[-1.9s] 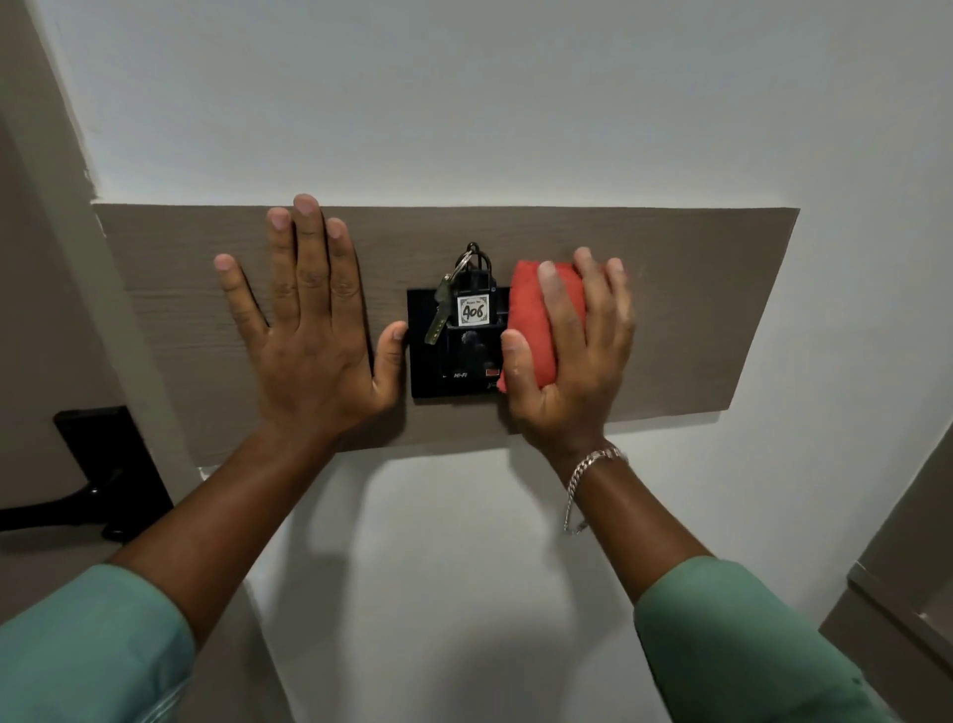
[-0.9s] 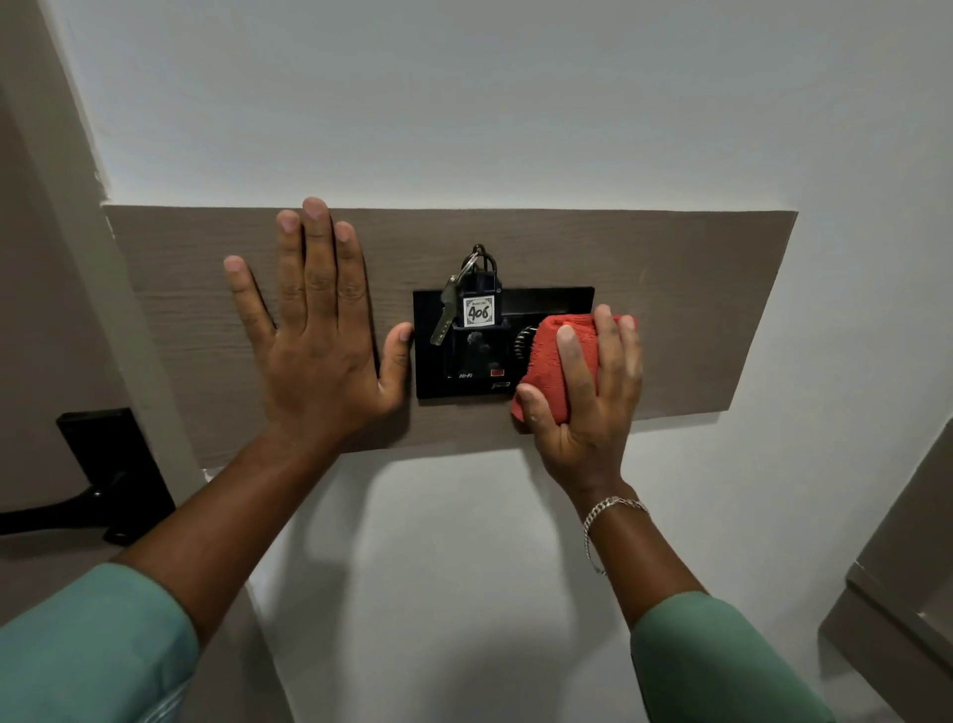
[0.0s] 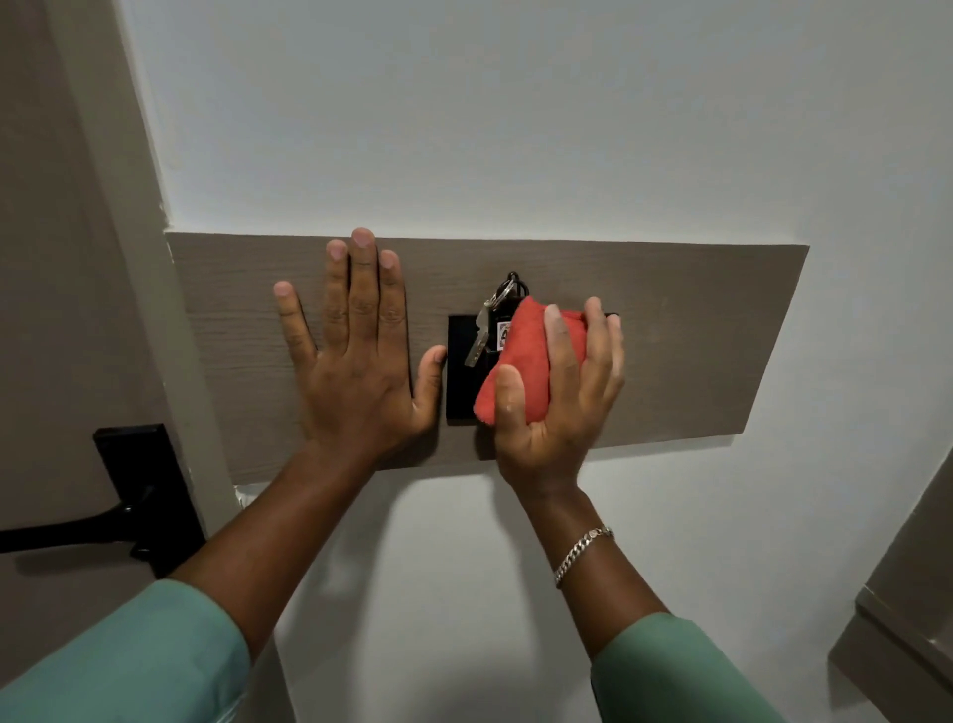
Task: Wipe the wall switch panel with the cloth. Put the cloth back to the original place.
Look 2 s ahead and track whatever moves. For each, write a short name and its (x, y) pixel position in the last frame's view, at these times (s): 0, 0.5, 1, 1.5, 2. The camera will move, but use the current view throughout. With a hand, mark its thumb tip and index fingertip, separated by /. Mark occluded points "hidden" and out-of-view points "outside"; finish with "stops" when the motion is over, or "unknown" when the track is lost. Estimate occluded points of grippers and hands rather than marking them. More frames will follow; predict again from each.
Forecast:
red cloth: (530, 359) (535, 350) (565, 374) (695, 447) outside
left hand: (432, 336)/(377, 251) (433, 335)/(375, 247) (519, 442)/(524, 420) (706, 442)/(703, 419) outside
right hand: (513, 359)/(551, 309) (499, 365)/(542, 302) (536, 395)/(570, 315) (729, 473)/(750, 400) outside

